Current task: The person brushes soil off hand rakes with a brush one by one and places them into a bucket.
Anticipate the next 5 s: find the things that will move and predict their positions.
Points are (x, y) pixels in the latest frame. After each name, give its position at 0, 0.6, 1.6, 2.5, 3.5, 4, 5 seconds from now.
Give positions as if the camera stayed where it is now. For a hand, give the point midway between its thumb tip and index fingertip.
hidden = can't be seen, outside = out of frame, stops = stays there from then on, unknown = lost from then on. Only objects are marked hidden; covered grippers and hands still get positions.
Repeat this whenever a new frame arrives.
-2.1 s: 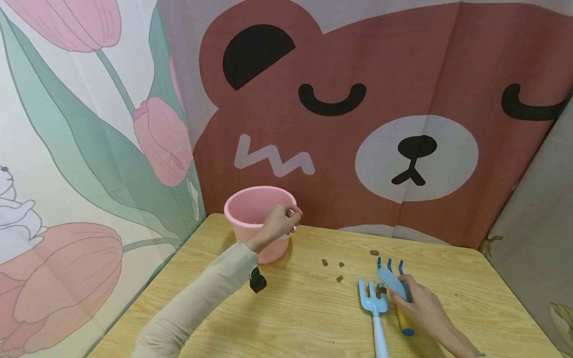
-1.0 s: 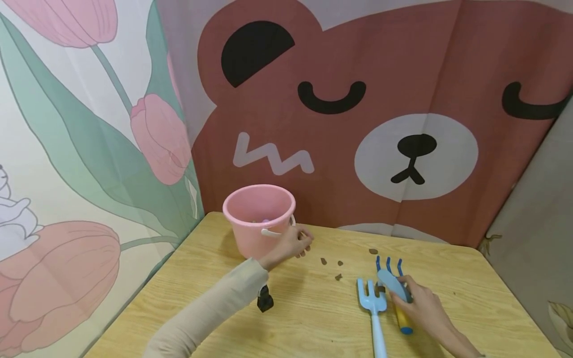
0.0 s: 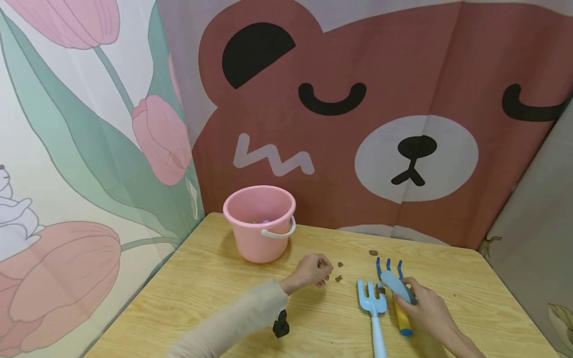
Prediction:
light blue plastic hand rake: (374, 315) (374, 315) (374, 315) (377, 316) (372, 314) (366, 309) (351, 301)
left hand: (335, 271) (344, 286) (365, 319) (378, 327) (375, 326) (368, 318) (356, 308)

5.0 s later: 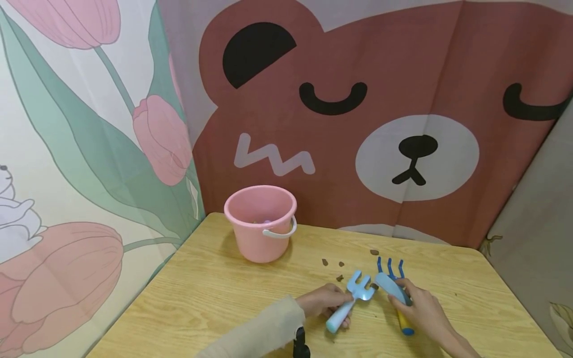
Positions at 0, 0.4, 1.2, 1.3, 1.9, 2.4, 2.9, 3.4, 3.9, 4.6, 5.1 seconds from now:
light blue plastic hand rake: (352, 300) (348, 295) (338, 284) (336, 283) (327, 275) stops
blue cleaning brush: (392, 289) (391, 289) (389, 286) (388, 286) (382, 284) (374, 276) (351, 267) (361, 270) (357, 267) (357, 269) (368, 265)
left hand: (357, 308) (353, 302) (345, 296) (343, 294) (332, 285) (332, 286) (335, 287) stops
right hand: (395, 290) (394, 291) (390, 288) (389, 288) (382, 286) (379, 278) (354, 271) (365, 273) (361, 270) (361, 271) (371, 268)

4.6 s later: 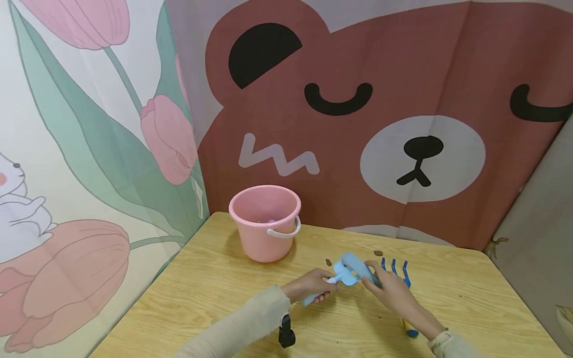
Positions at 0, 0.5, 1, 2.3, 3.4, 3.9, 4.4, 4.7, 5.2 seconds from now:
light blue plastic hand rake: (334, 279) (333, 279) (333, 279) (329, 277) (323, 276) stops
blue cleaning brush: (361, 270) (372, 266) (357, 273) (370, 271) (372, 276) (370, 278) (368, 279) (366, 278) (363, 275)
left hand: (341, 291) (340, 289) (341, 291) (337, 289) (329, 285) (330, 284) (332, 281) (331, 277) (333, 284)
right hand: (365, 272) (375, 269) (361, 276) (376, 273) (378, 280) (375, 282) (373, 282) (371, 282) (369, 280)

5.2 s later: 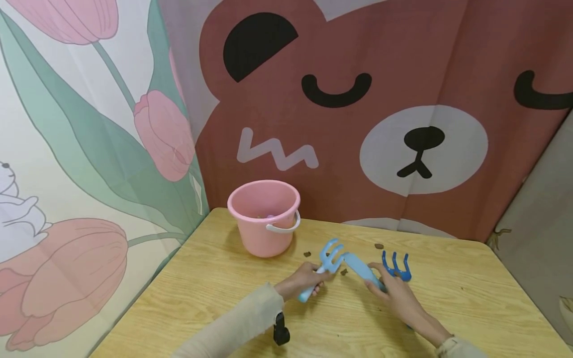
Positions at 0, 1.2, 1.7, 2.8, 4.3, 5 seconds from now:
light blue plastic hand rake: (322, 270) (327, 273) (327, 274) (320, 262) (310, 228) (298, 208)
blue cleaning brush: (363, 270) (349, 272) (359, 264) (364, 268) (362, 276) (363, 276)
left hand: (333, 279) (335, 287) (336, 287) (329, 274) (321, 235) (305, 208)
right hand: (369, 275) (358, 282) (364, 274) (373, 277) (371, 285) (372, 285)

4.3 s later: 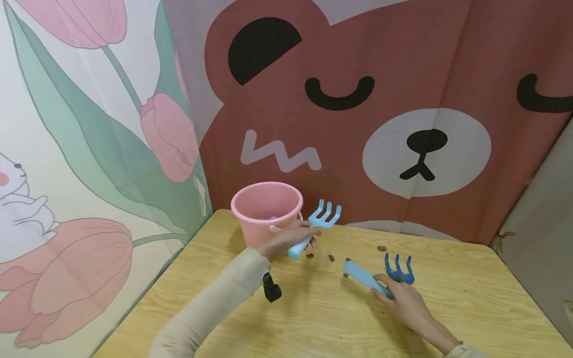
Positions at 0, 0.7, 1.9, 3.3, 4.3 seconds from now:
light blue plastic hand rake: (313, 229) (301, 209) (270, 202) (285, 215) (285, 215)
left hand: (324, 236) (308, 209) (277, 203) (272, 207) (278, 203)

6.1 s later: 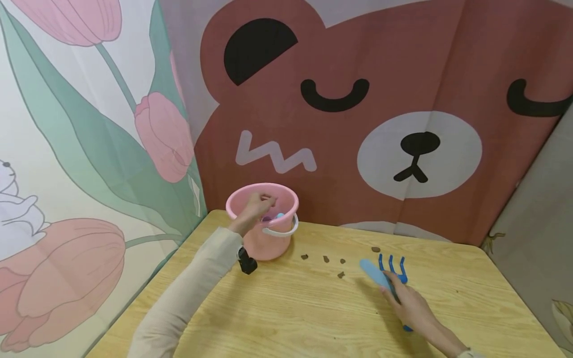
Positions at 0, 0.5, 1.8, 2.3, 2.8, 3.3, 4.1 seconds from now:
blue cleaning brush: (379, 277) (382, 281) (391, 286) (396, 286) (399, 287) (405, 288) (413, 290)
left hand: (279, 201) (285, 201) (312, 215) (321, 227) (332, 242) (342, 261) (380, 294)
right hand: (384, 281) (386, 283) (391, 289) (394, 286) (399, 288) (404, 289) (415, 292)

